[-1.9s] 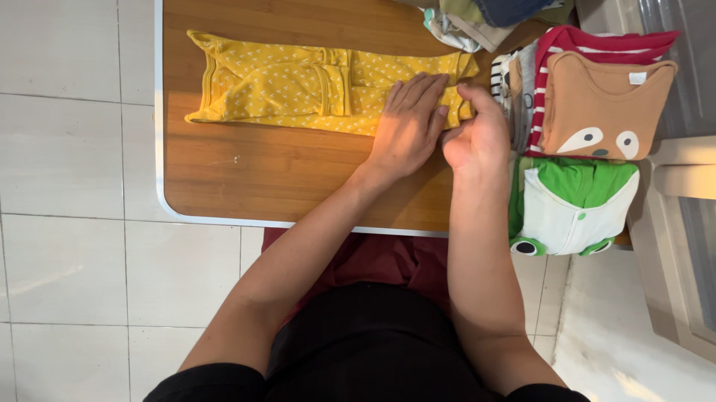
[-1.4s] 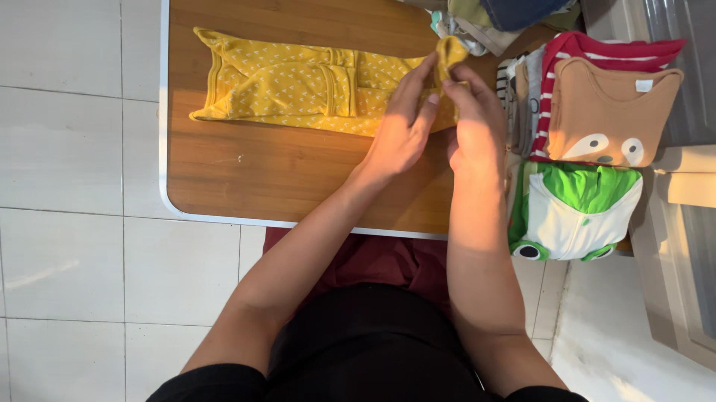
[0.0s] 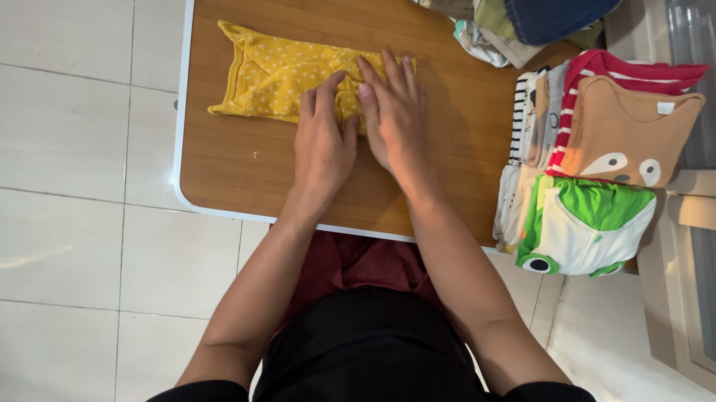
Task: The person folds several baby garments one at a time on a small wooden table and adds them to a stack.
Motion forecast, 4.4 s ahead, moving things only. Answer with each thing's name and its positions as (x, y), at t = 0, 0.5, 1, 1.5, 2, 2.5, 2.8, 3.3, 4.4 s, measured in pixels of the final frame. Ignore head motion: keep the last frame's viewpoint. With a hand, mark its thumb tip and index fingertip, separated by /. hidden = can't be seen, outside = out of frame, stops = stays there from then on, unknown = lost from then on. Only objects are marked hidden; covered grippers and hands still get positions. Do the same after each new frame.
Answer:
yellow patterned baby garment: (304, 80) (304, 73) (303, 75) (309, 79) (345, 115) (349, 114) (368, 122) (385, 142) (378, 141)
left hand: (350, 117)/(335, 73) (347, 103)/(335, 69) (355, 101)/(350, 63) (360, 111)/(355, 72) (301, 100)/(253, 83) (324, 88)/(276, 47) (347, 109)/(338, 86) (351, 170)/(379, 152) (392, 158)/(396, 126)
right hand: (362, 87)/(362, 59) (368, 90)/(360, 67) (366, 95)/(363, 60) (368, 110)/(367, 68) (373, 84)/(377, 58) (341, 81)/(338, 60) (371, 87)/(359, 68) (414, 116)/(408, 107) (370, 134)/(387, 83)

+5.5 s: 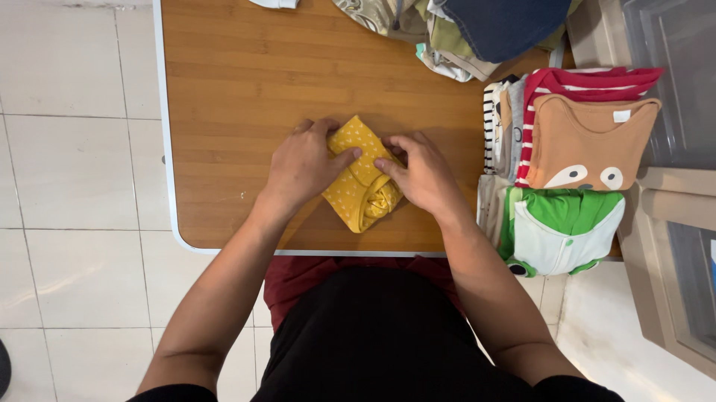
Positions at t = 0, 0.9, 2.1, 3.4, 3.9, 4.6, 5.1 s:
yellow patterned baby garment: (360, 173) (350, 189) (606, 152) (641, 119) (628, 131) (606, 131) (608, 131)
left hand: (357, 151)/(335, 122) (353, 181)/(349, 155) (565, 154)/(554, 132) (624, 152)/(655, 97) (603, 144)/(543, 81) (598, 128)/(536, 101) (602, 129)/(529, 101)
right hand: (377, 162)/(389, 140) (360, 176)/(365, 148) (637, 152)/(634, 128) (647, 127)/(667, 94) (660, 150)/(618, 125) (632, 126)/(587, 120) (638, 126)/(602, 114)

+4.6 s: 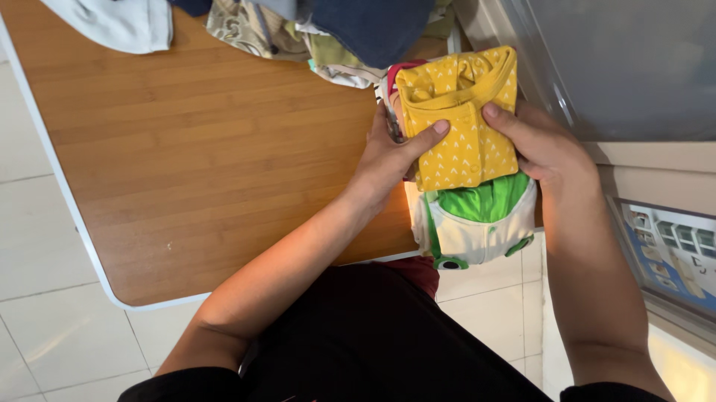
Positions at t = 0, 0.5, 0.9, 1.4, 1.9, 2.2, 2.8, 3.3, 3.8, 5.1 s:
yellow patterned baby garment: (461, 121) (467, 118) (484, 117) (434, 122) stops
navy pinstriped and white baby romper: (129, 16) (129, 16) (129, 16) (129, 16) (129, 16) outside (125, 86) (121, 119) (156, 180) (198, 154)
left hand: (443, 124)/(404, 97) (449, 123)/(401, 97) (463, 123)/(399, 98) (305, 81)/(232, 36) (138, 9)/outside (110, 17)/(91, 0) (23, 77)/(42, 92) outside (33, 268)/(47, 204) (169, 225)/(146, 215)
right hand: (492, 107)/(466, 101) (501, 103)/(480, 91) (525, 97)/(508, 90) (361, 77)/outside (104, 8)/outside (145, 10)/outside (116, 58)/(111, 24) (133, 21)/(113, 2) (237, 56)/(227, 55) (286, 168)/(248, 134)

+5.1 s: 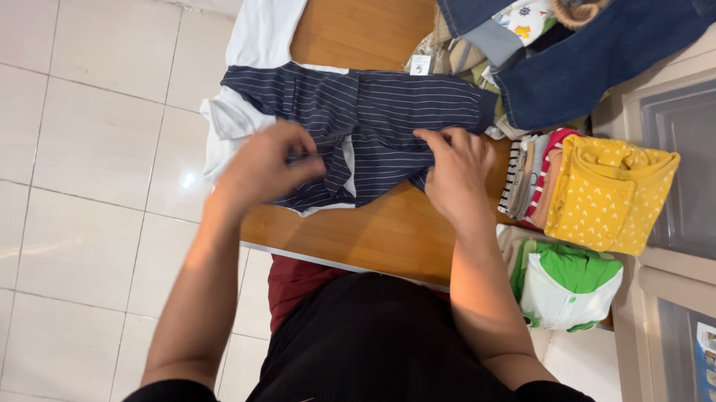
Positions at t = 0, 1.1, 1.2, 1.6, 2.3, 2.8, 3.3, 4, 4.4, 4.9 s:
navy pinstriped and white baby romper: (352, 128) (334, 135) (335, 135) (331, 141) (346, 146) (355, 144) stops
left hand: (319, 171)/(307, 154) (246, 222)/(261, 196) (245, 226)/(260, 206) (303, 217)/(289, 204) (343, 101)/(335, 81) (352, 120)/(355, 106) (374, 163)/(363, 127) (384, 194)/(384, 187) (387, 202)/(388, 201) (382, 205)/(385, 162)
right hand: (427, 175)/(417, 134) (345, 169)/(357, 175) (344, 168)/(356, 175) (359, 179)/(351, 168) (383, 186)/(388, 159) (393, 189)/(396, 170) (432, 195)/(438, 168) (449, 192)/(476, 163) (484, 176)/(532, 130) (417, 191)/(427, 155)

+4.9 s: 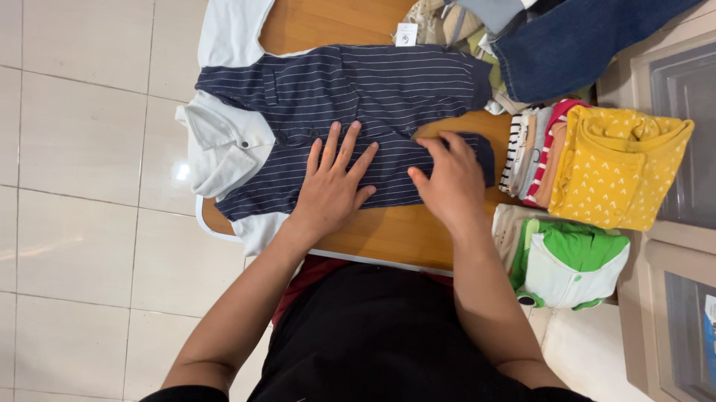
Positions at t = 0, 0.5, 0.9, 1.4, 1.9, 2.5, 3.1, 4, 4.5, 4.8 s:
navy pinstriped and white baby romper: (341, 121) (331, 131) (329, 128) (327, 126) (324, 125) (322, 124) (329, 134) (343, 146) (334, 98) (433, 12)
left hand: (376, 188)/(376, 143) (245, 137)/(263, 114) (186, 130)/(189, 97) (234, 114)/(223, 94) (204, 98)/(210, 96) (218, 154)/(193, 150) (198, 154)/(176, 142) (268, 111)/(237, 63) (248, 58)/(248, 31) unknown
right hand: (411, 171)/(420, 133) (381, 133)/(386, 107) (274, 152)/(271, 126) (253, 101)/(248, 110) (220, 126)/(214, 82) (209, 84)/(202, 73) (332, 78)/(326, 43) (403, 163)/(414, 129) (411, 118)/(405, 78) (473, 8)/outside

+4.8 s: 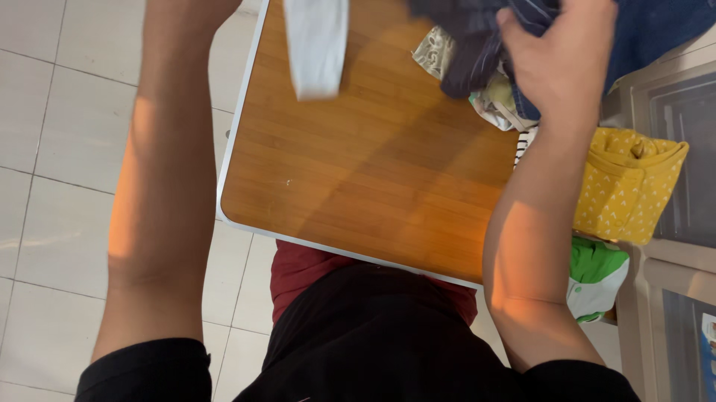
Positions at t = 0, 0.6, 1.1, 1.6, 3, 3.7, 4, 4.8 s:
navy pinstriped and white baby romper: (459, 28) (360, 83) (366, 114) (355, 122) (364, 162) (362, 142) (361, 154) (357, 160)
right hand: (496, 28)/outside (428, 150)/(422, 126) (453, 137)/(472, 120) (447, 152)/(467, 133) (438, 161)/(461, 106) (444, 155)/(462, 114) (454, 165)/(463, 138) (453, 171)/(456, 149)

